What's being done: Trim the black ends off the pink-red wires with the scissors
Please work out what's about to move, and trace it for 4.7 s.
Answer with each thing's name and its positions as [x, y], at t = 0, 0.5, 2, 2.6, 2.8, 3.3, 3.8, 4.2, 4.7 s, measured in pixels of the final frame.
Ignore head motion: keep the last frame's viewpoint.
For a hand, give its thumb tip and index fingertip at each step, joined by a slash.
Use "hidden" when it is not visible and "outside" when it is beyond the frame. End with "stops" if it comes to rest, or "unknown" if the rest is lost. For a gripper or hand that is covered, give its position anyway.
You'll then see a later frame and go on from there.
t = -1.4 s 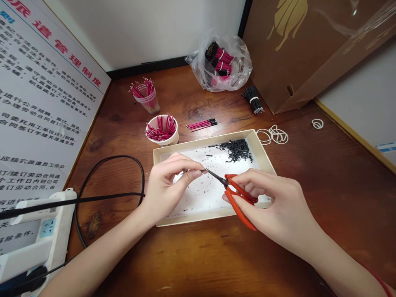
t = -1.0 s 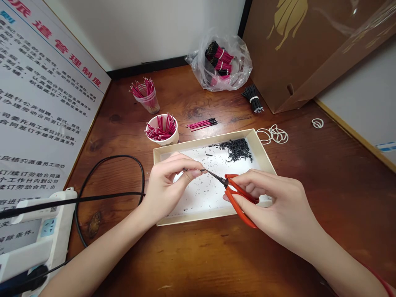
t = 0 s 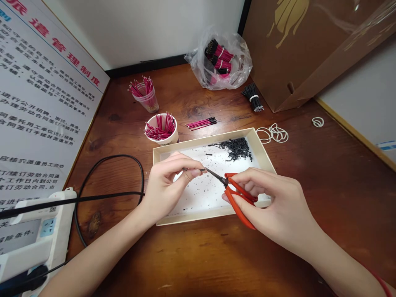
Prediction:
pink-red wire with black end: [202, 169] [201, 169] [201, 169] [201, 169] [201, 170] [201, 169] [201, 169] [202, 170] [193, 184]
left hand: [201, 168]/[207, 174] [201, 168]/[208, 174] [201, 167]/[207, 175] [201, 166]/[207, 176] [202, 166]/[207, 176] [203, 165]/[207, 176] [202, 166]/[207, 177] [204, 169]/[207, 176] [205, 166]/[200, 170]
right hand: [229, 189]/[230, 192] [229, 189]/[230, 193] [228, 187]/[229, 192] [228, 189]/[231, 193] [228, 188]/[231, 192] [229, 187]/[229, 190] [229, 188]/[230, 189] [233, 183]/[236, 185] [231, 181]/[239, 183]

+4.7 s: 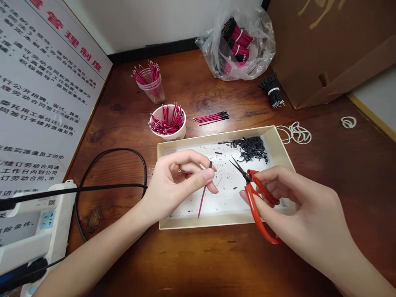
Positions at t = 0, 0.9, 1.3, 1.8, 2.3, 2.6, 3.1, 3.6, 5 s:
orange-handled scissors: [256, 195] [254, 193] [254, 193] [253, 191] [250, 181] [268, 103] [235, 106] [249, 193] [246, 194]
pink-red wire with black end: [204, 191] [203, 193] [198, 196] [195, 188] [212, 181] [235, 111] hidden hidden hidden
pink-red wire with black end: [185, 173] [184, 171] [184, 170] [184, 169] [191, 158] [194, 152] [205, 157] [208, 161] [210, 166]
left hand: [219, 170]/[214, 174] [227, 183]/[205, 175] [228, 184]/[202, 178] [230, 183]/[202, 179] [227, 182]/[213, 178] [200, 152]/[209, 168] [212, 163]/[204, 162] [212, 164]/[211, 165] [214, 168]/[211, 169]
right hand: [247, 187]/[257, 191] [249, 188]/[257, 195] [248, 187]/[257, 194] [247, 191]/[258, 192] [246, 176]/[255, 175] [246, 107]/[264, 99] [230, 111]/[239, 106] [248, 188]/[246, 184] [245, 189]/[242, 192]

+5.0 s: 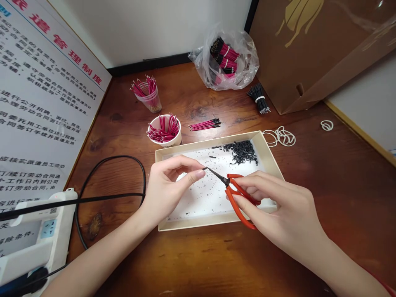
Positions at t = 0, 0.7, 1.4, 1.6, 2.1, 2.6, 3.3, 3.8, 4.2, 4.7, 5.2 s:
right hand: [235, 188]/[232, 191] [234, 190]/[237, 195] [233, 190]/[233, 193] [233, 190]/[233, 193] [234, 190]/[234, 194] [234, 191]/[236, 198] stops

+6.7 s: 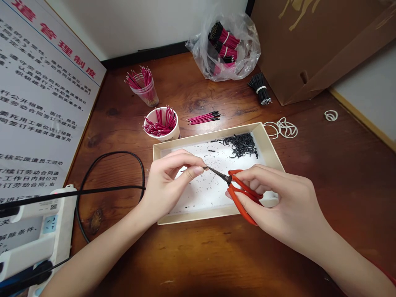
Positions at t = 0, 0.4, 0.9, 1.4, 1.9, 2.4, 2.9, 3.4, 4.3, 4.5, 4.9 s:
orange-handled scissors: [237, 189] [237, 189] [237, 188] [237, 189] [237, 188] [237, 189] [238, 189] [238, 189] [248, 181] [240, 176] [243, 168]
pink-red wire with black end: [204, 167] [204, 168] [204, 168] [204, 168] [204, 167] [204, 168] [204, 168] [204, 168] [202, 164] [195, 159] [193, 176]
left hand: [203, 166]/[209, 170] [203, 166]/[209, 171] [203, 165]/[208, 171] [204, 165]/[209, 172] [204, 165]/[209, 172] [204, 166]/[209, 173] [205, 165]/[210, 173] [205, 165]/[211, 173] [204, 163]/[209, 164] [198, 157]/[206, 152] [204, 159]/[200, 158]
right hand: [233, 185]/[237, 193] [234, 186]/[236, 193] [233, 185]/[236, 192] [234, 185]/[236, 193] [233, 186]/[237, 193] [233, 185]/[236, 193] [234, 186]/[238, 194] [234, 186]/[239, 193] [241, 178]/[248, 178] [237, 171]/[243, 170] [239, 168]/[243, 167]

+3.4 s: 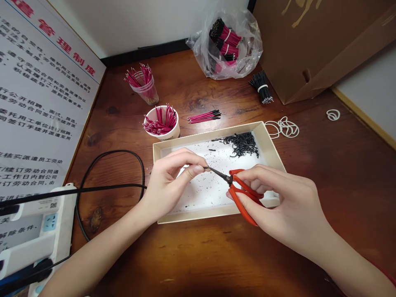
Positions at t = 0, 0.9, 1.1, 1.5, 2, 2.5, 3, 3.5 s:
orange-handled scissors: [238, 189] [249, 180] [241, 175] [244, 167] [233, 150] [214, 139] [213, 135] [213, 133]
pink-red wire with black end: [204, 167] [202, 163] [195, 158] [194, 176] [194, 179] [192, 179] [188, 184] [187, 183]
left hand: [205, 164]/[211, 172] [204, 162]/[210, 163] [198, 156]/[207, 151] [204, 159]/[200, 157] [212, 162]/[198, 160] [213, 165]/[199, 164] [202, 156]/[194, 164] [201, 156]/[189, 166]
right hand: [235, 186]/[239, 192] [242, 178]/[249, 178] [238, 171]/[243, 169] [239, 167]/[244, 166] [210, 158]/[230, 154] [182, 160]/[208, 141] [186, 154]/[201, 146] [186, 147]/[200, 140]

